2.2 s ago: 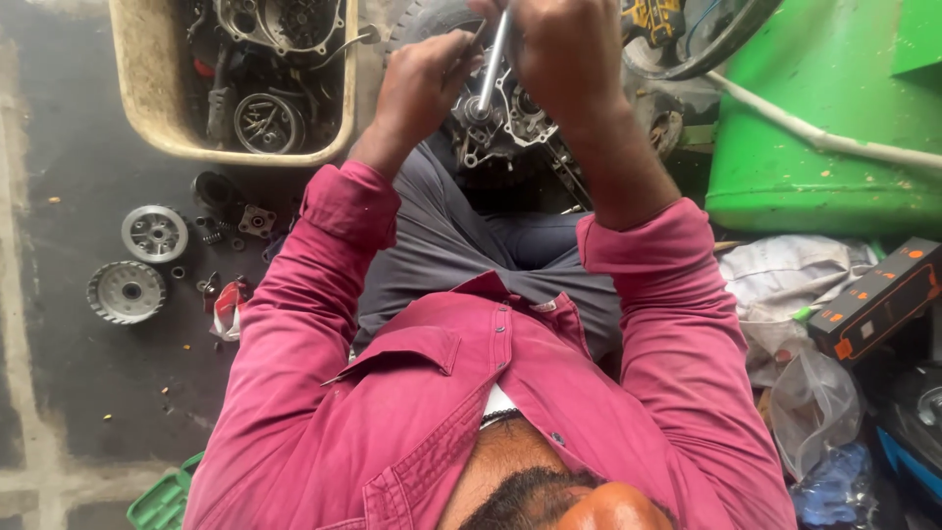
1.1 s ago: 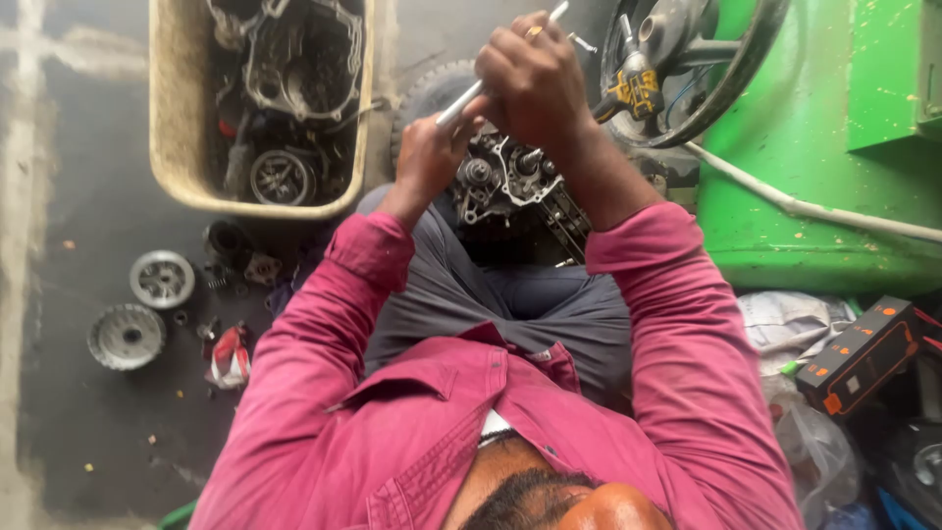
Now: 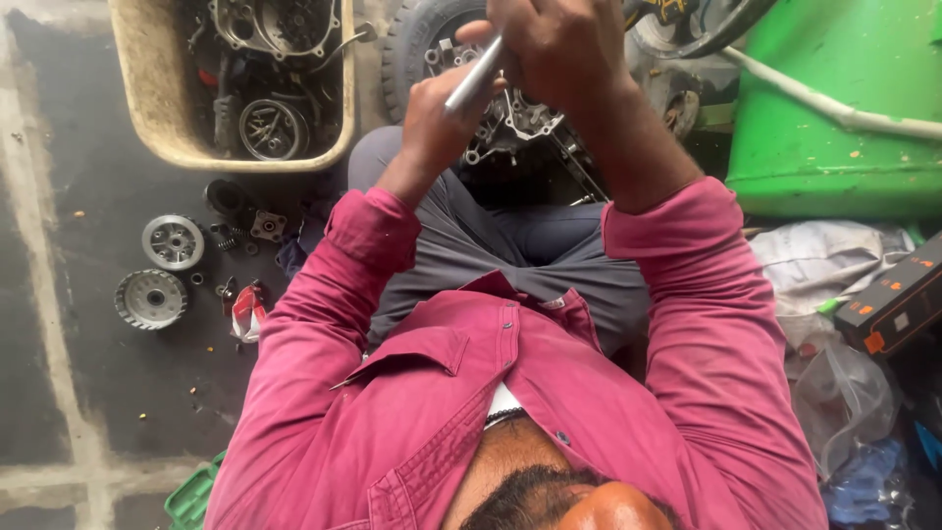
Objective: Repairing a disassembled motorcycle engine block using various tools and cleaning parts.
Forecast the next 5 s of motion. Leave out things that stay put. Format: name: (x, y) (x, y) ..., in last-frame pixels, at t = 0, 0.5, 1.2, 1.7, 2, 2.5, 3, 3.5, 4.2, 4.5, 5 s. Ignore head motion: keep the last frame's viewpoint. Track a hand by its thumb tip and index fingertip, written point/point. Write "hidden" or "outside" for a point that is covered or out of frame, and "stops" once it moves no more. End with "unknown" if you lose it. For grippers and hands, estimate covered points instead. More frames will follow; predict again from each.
silver T-handle socket wrench: (483, 68) (484, 111) (494, 102) (492, 93) (520, 88) (536, 121) (507, 134) (531, 109) (523, 114) (526, 106) (539, 108)
left hand: (497, 79)/(496, 63) (487, 93)/(487, 78) (492, 102)/(490, 81) (498, 102)/(495, 93) (533, 112)/(529, 103) (525, 122)/(530, 106) (521, 127)/(519, 111) (519, 124)/(514, 123) (527, 123)/(522, 115) (523, 125)/(527, 109) (547, 128)/(541, 114)
right hand: (473, 22)/(511, 23) (473, 136)/(476, 51) (485, 122)/(528, 56) (484, 83)/(517, 43) (526, 57)/(560, 58) (524, 163)/(535, 63) (499, 144)/(506, 90) (524, 134)/(554, 74) (519, 108)/(566, 76) (526, 99)/(564, 57) (551, 75)/(588, 79)

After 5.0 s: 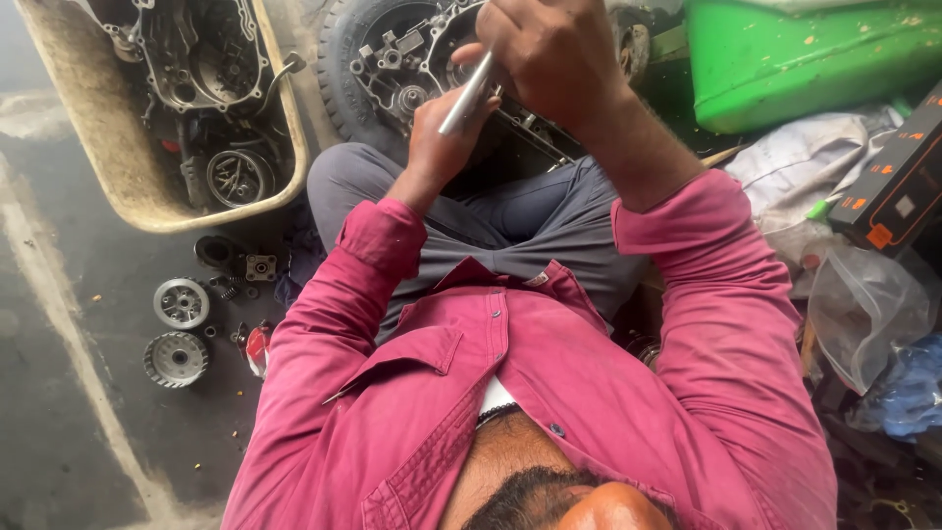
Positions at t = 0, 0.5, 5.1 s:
silver T-handle socket wrench: (474, 85) (512, 115) (489, 53)
left hand: (496, 101)/(486, 89) (498, 105)/(492, 91) (492, 65)/(489, 54)
right hand: (464, 50)/(505, 41) (498, 133)/(495, 60) unknown

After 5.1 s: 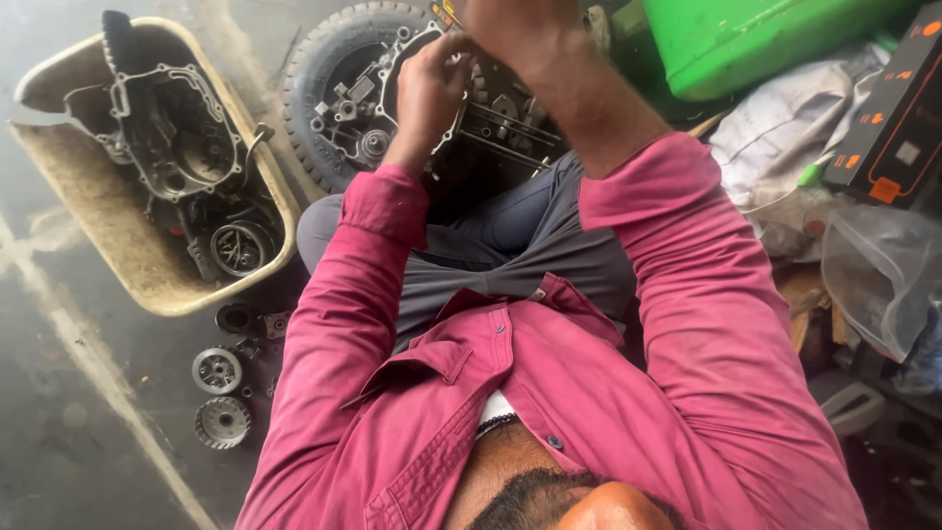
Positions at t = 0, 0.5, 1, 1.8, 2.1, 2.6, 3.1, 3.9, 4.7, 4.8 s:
silver T-handle socket wrench: (461, 44) hidden hidden (630, 65) (613, 39) (514, 31) outside outside outside outside
left hand: (466, 55)/(461, 45) (414, 158)/(408, 147) (404, 164)/(400, 157) (390, 76)/(389, 77) (418, 80)/(417, 93) (408, 60)/(409, 65) (426, 50)/(423, 19) outside outside outside

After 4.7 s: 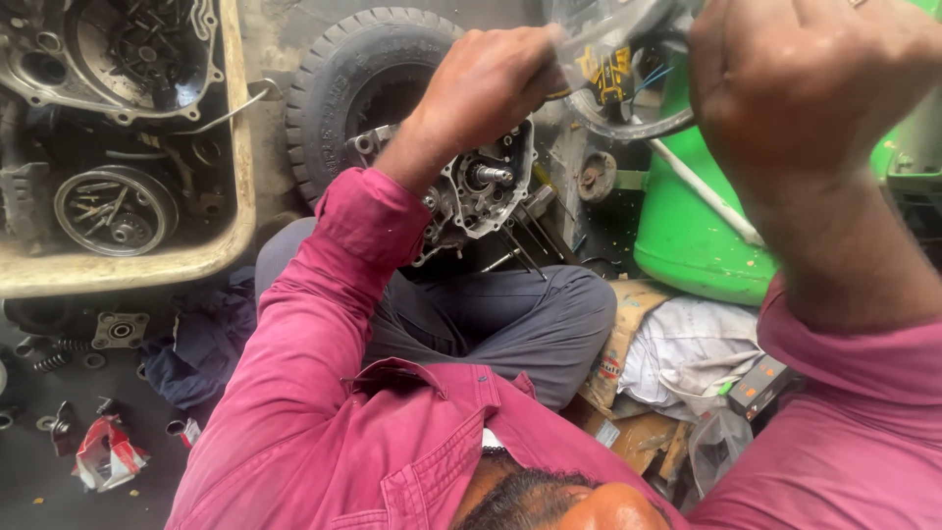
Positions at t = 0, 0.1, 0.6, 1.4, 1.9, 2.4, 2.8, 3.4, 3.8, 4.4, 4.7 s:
silver T-handle socket wrench: (589, 37) (597, 23) (604, 45) (587, 66) (604, 69) (574, 61) (602, 48) (591, 38) (545, 30) (532, 27) (534, 30)
left hand: (564, 77)/(556, 60) (566, 67)/(550, 49) (575, 76)/(553, 61) (555, 91)/(562, 77) (567, 87)/(558, 67) (569, 96)/(558, 80) (545, 75)/(539, 64) (537, 67)/(525, 53) (438, 110)/(409, 64) (437, 96)/(408, 72) (448, 93)/(434, 59)
right hand: (727, 4)/(757, 64) (761, 18)/(783, 70) (771, 16)/(763, 31) (665, 41)/(693, 33) (746, 12)/(728, 12) (607, 65)/(632, 71) (651, 5)/(674, 28) (642, 59)/(644, 17) (622, 8)/outside outside outside

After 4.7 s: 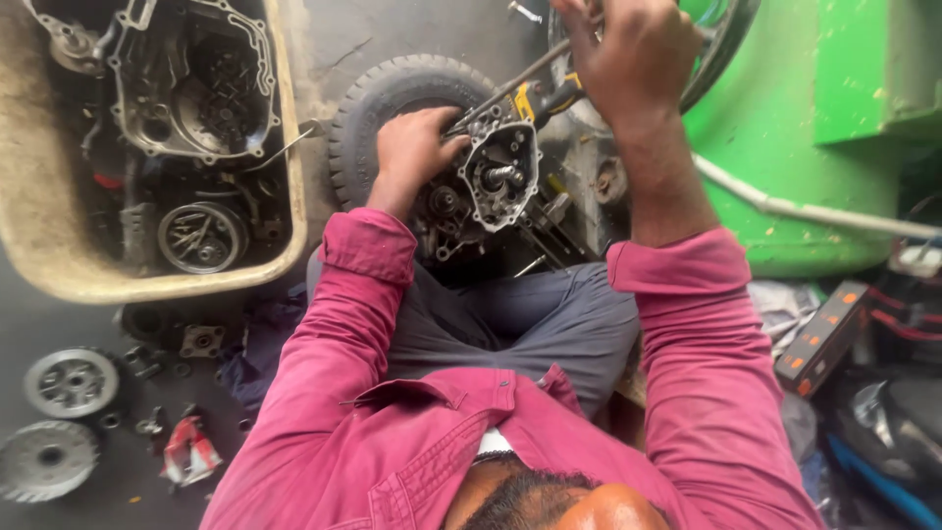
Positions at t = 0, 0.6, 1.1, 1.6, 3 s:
silver T-handle socket wrench: (527, 74) (533, 69) (532, 47) (522, 39) (489, 51)
left hand: (470, 139)/(458, 115) (478, 124)/(477, 118) (476, 120)/(470, 118) (476, 120)/(463, 125) (478, 123)/(462, 127)
right hand: outside/(603, 14) (545, 14)/(582, 21) (537, 99)/outside (554, 20)/outside (527, 37)/(472, 16)

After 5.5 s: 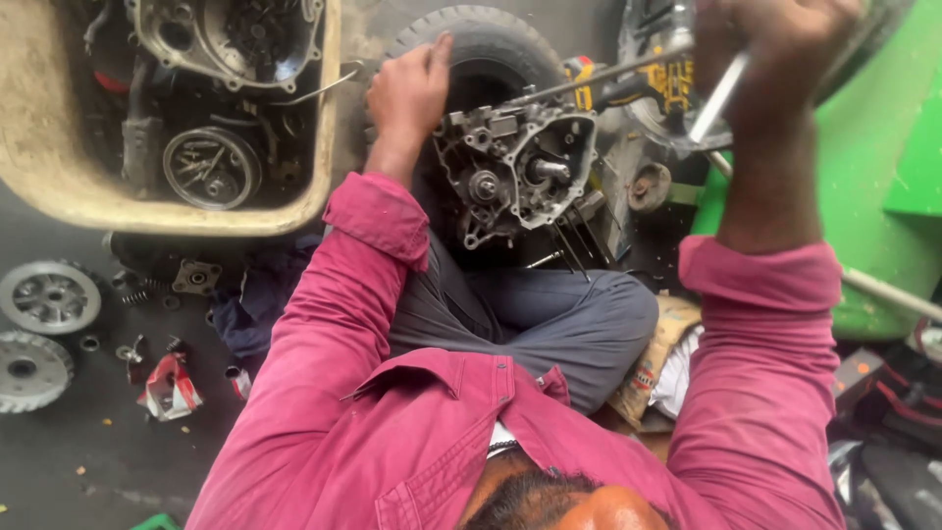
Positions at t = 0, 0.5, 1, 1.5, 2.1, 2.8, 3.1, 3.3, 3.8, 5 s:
silver T-handle socket wrench: (611, 72) (730, 59) (807, 51) (684, 216) (648, 197) (641, 213) (636, 176) stops
left hand: (449, 32)/(440, 54) (481, 70)/(456, 104) (472, 60)/(452, 86) (432, 42)/(434, 45) (258, 239)/(252, 230) (214, 335)/(207, 338) (207, 368)/(199, 371) (210, 364)/(203, 362) (233, 350)/(219, 348) (231, 343)/(214, 353)

